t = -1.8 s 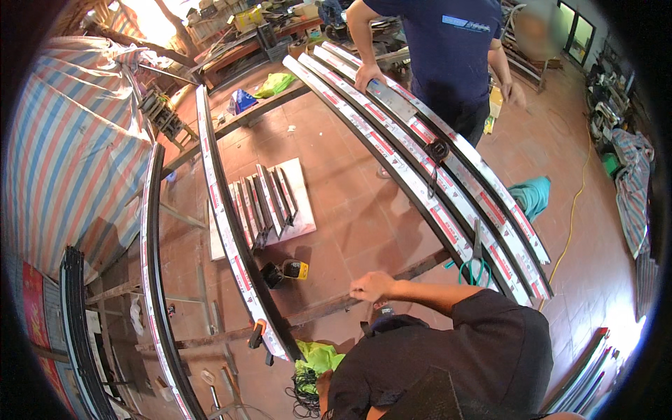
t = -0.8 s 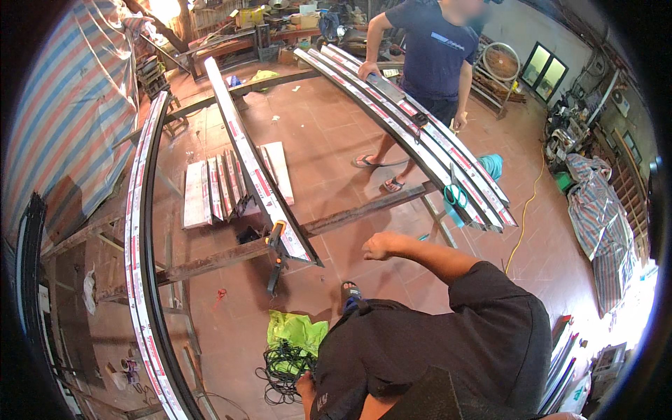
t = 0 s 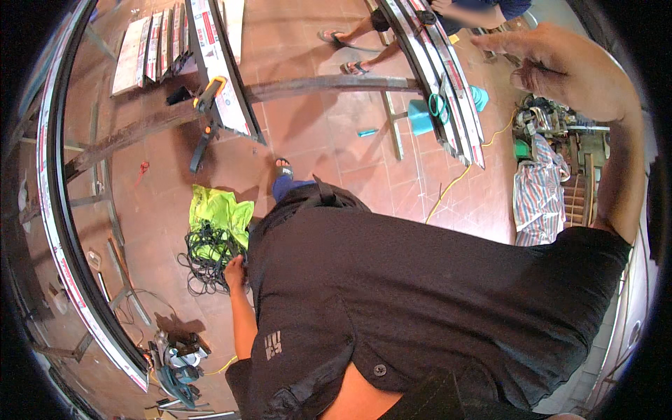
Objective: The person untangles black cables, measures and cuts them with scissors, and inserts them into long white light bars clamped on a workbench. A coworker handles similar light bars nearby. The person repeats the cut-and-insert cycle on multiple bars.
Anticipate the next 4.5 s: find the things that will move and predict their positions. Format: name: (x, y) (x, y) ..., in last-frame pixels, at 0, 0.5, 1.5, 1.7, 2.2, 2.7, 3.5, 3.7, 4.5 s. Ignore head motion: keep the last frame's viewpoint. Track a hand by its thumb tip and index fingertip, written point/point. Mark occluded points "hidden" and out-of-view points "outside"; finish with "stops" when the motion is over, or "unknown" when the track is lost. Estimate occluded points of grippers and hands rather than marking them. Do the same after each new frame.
tangled black cable bundle: (212, 255) (214, 260) (222, 290) (229, 292) (269, 275) (424, 253) (260, 294) (263, 317) (243, 299)
left hand: (241, 257)/(239, 259) (233, 262)/(230, 265) (275, 251)/(272, 251) (260, 249)/(266, 250) (298, 245)/(303, 252) (295, 243)/(300, 252) (300, 322)/(300, 307) (266, 330)/(265, 312) (257, 271)/(258, 276)
right hand: (530, 81)/(486, 46) (339, 163)/(326, 159) (298, 253)/(286, 238) (307, 247)/(293, 234) (362, 235)/(354, 227) (581, 197)/(576, 194) (267, 303)/(259, 298) (262, 306)/(272, 296) (355, 206)/(348, 222)

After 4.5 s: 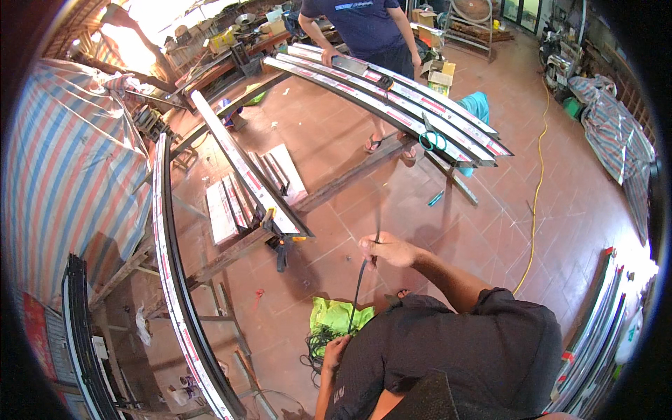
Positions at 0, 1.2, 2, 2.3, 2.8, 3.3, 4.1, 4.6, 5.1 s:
tangled black cable bundle: (322, 346) (344, 338) (365, 317) (399, 290) (350, 329) (364, 317) (371, 312) (363, 321) (399, 297)
left hand: (347, 336)/(351, 341) (359, 354)/(358, 361) (376, 329)/(372, 337) (376, 329)/(371, 336) (387, 311)/(384, 319) (397, 293)/(399, 300) (405, 289)/(404, 297) (404, 288)/(403, 295) (413, 280)/(410, 288)
right hand: (361, 244)/(369, 259) (433, 142)/(437, 143) (483, 109)/(488, 113) (572, 50)/(572, 50) (420, 204)/(415, 199) (402, 290)/(403, 287) (438, 123)/(439, 117) (439, 76)/(421, 64) (463, 35)/(451, 40)

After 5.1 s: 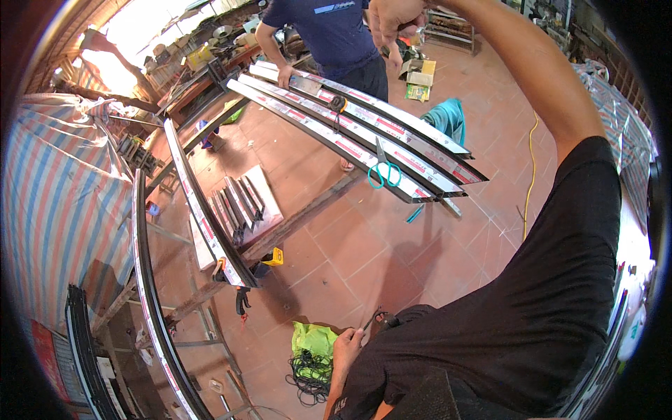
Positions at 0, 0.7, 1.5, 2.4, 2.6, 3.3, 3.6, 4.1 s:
tangled black cable bundle: (310, 374) (311, 368) (304, 370) (290, 395) (285, 401) (270, 415) (272, 410) outside
left hand: (361, 330)/(361, 335) (359, 331)/(357, 335) (336, 345)/(340, 348) (332, 396)/(330, 397) (329, 402)/(329, 402) (329, 403)/(330, 402) (324, 401)/(325, 401) (281, 419)/(289, 417)
right hand: (392, 46)/(380, 56) (565, 60)/(565, 55) (348, 349)/(343, 341) (300, 417)/(311, 408) outside outside outside (282, 324)/(290, 336)

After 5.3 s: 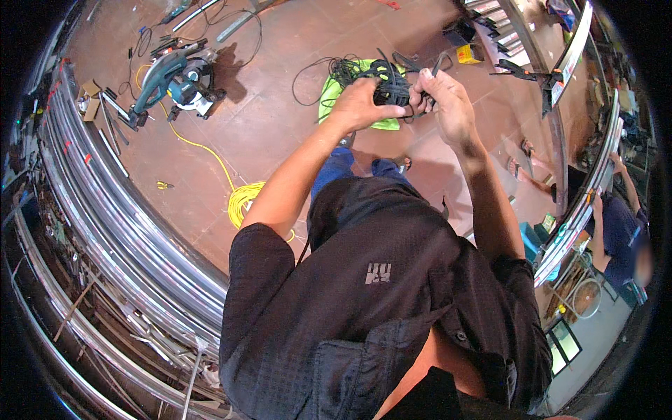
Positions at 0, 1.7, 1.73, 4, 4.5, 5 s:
tangled black cable bundle: (373, 86) (375, 111) (375, 109) (377, 111) (401, 116) (485, 156)
left hand: (400, 115)/(380, 87) (427, 132)/(418, 139) (434, 143)/(423, 143) unknown
right hand: (426, 71)/(416, 88) (431, 148)/(424, 141) (430, 148)/(423, 140) (445, 155)/(434, 152) (423, 133)/(410, 144) (478, 147)/(473, 149)

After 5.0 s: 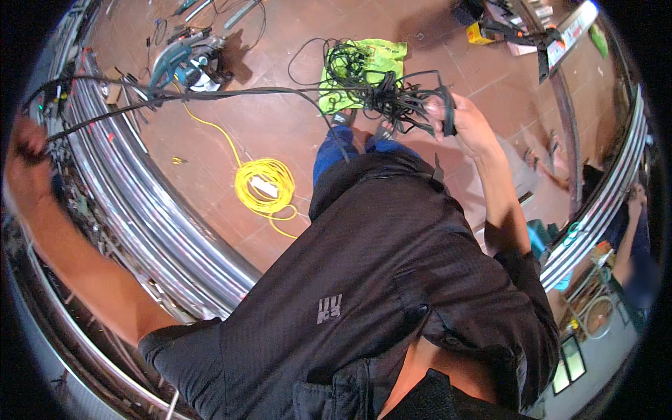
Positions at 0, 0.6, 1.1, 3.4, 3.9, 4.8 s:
tangled black cable bundle: (380, 90) (370, 72) (342, 77) (352, 100) (410, 119) (370, 66)
right hand: (433, 103)/(430, 108) (575, 155)/(560, 153) (494, 127)/(493, 112) unknown

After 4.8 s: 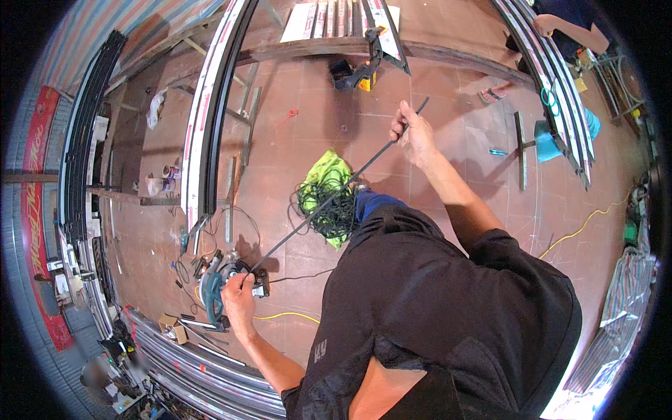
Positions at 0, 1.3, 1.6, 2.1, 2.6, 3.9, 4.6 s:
tangled black cable bundle: (328, 206) (357, 95) (357, 95) (357, 95) (357, 95) hidden hidden
black and orange clamp: (370, 58) (356, 72) (362, 63) (371, 64) (312, 84) (354, 69) (394, 73)
long white and black bar: (384, 26) outside outside outside (429, 7) (467, 12) (510, 27)
left hand: (251, 280)/(248, 279) (353, 92)/(350, 97) (360, 84)/(358, 87) (370, 81)/(368, 91) (318, 109)/(315, 117) (351, 92)/(342, 100) (381, 94)/(374, 99)
right hand: (404, 104)/(397, 118) (389, 63)/(400, 49) (389, 57)/(399, 47) (392, 48)/(403, 50) (499, 106)/(497, 110) (470, 122)/(494, 124) (526, 105)/(546, 104)

